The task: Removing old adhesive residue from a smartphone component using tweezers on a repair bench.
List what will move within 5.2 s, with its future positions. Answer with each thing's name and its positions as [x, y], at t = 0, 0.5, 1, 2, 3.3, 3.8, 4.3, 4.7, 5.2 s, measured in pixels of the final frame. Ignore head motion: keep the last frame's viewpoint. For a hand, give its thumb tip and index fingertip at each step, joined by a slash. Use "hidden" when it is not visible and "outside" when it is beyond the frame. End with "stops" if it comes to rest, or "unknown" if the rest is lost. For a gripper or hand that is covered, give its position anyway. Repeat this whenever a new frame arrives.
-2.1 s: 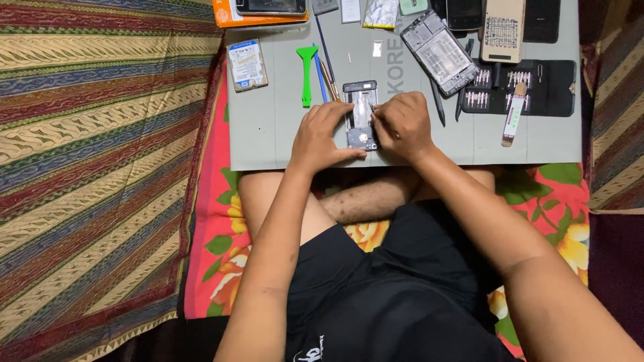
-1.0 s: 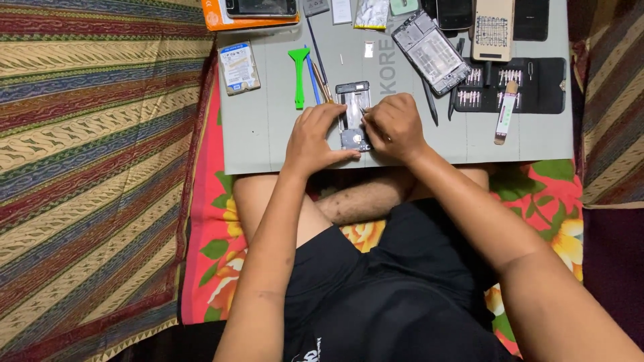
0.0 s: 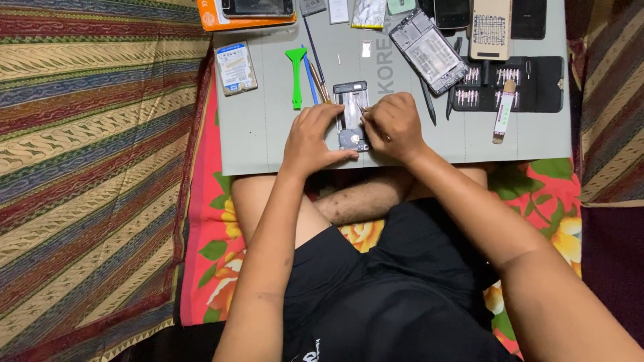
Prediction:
black phone midframe with silver plate: [352, 117] [350, 116] [348, 116] [345, 118] [343, 110] [352, 108] [353, 110] [291, 93] [270, 98]
left hand: [361, 156]/[344, 107] [361, 156]/[344, 108] [361, 157]/[343, 107] [360, 157]/[343, 108] [353, 141]/[350, 127] [368, 140]/[343, 124] [363, 136]/[340, 117] [305, 125]/[280, 116] [287, 121]/[262, 115]
right hand: [363, 115]/[367, 120] [363, 115]/[367, 121] [364, 116]/[367, 120] [366, 110]/[369, 116] [373, 101]/[371, 102] [380, 97]/[373, 100] [390, 95]/[377, 98] [390, 95]/[376, 98] [358, 110]/[366, 101]

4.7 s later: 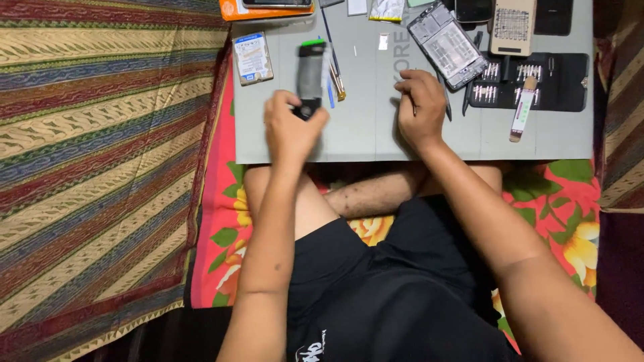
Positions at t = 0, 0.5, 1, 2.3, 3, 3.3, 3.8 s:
black phone midframe with silver plate: [311, 79] [291, 84] [289, 74] [284, 63] [289, 65] stops
green plastic scraper: [313, 43] [313, 43] [313, 43] [313, 43] [318, 81] [328, 111] [327, 133]
left hand: [321, 116]/[297, 107] [303, 112]/[279, 105] [304, 99]/[279, 90] [305, 79]/[281, 70] [323, 113]/[315, 105] [350, 136]/[340, 126] [374, 184]/[369, 174]
right hand: [409, 89]/[395, 91] [375, 104]/[384, 94] [377, 105]/[385, 99] [382, 107]/[387, 101] [381, 98]/[387, 95] [345, 126]/[350, 112] [342, 135]/[338, 131]

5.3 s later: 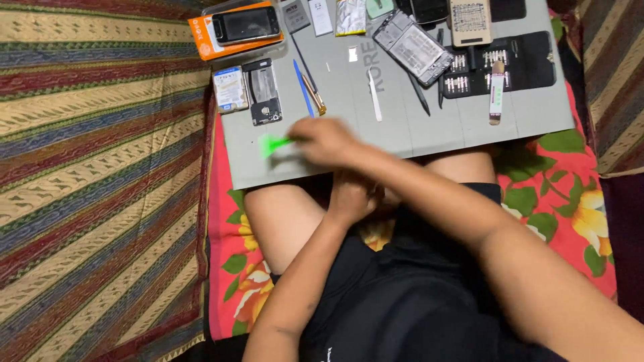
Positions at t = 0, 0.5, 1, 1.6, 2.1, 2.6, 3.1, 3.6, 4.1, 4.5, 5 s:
green plastic scraper: [285, 142] [383, 88] [379, 93] [389, 90] [373, 86] [354, 96] [339, 122] [371, 103] [337, 100] [327, 90] [342, 105]
bunch of thin blue and gold repair tools: [310, 87] [308, 81] [297, 79] [297, 89] stops
left hand: [383, 186]/[377, 184] [335, 101]/[328, 89] [316, 97]/[315, 91] [313, 122]/[315, 108] [311, 123]/[311, 106] [309, 122]/[307, 107] [308, 120]/[309, 110] [309, 121]/[311, 113] stops
right hand: [299, 145]/[291, 136] [391, 100]/[388, 90] [380, 100]/[387, 99] [398, 87]/[399, 80] [383, 78]/[380, 73] [372, 96]/[364, 91] [355, 121]/[349, 119] [381, 100]/[379, 98] [349, 90]/[344, 88] [336, 76]/[333, 72] [351, 96]/[349, 93]

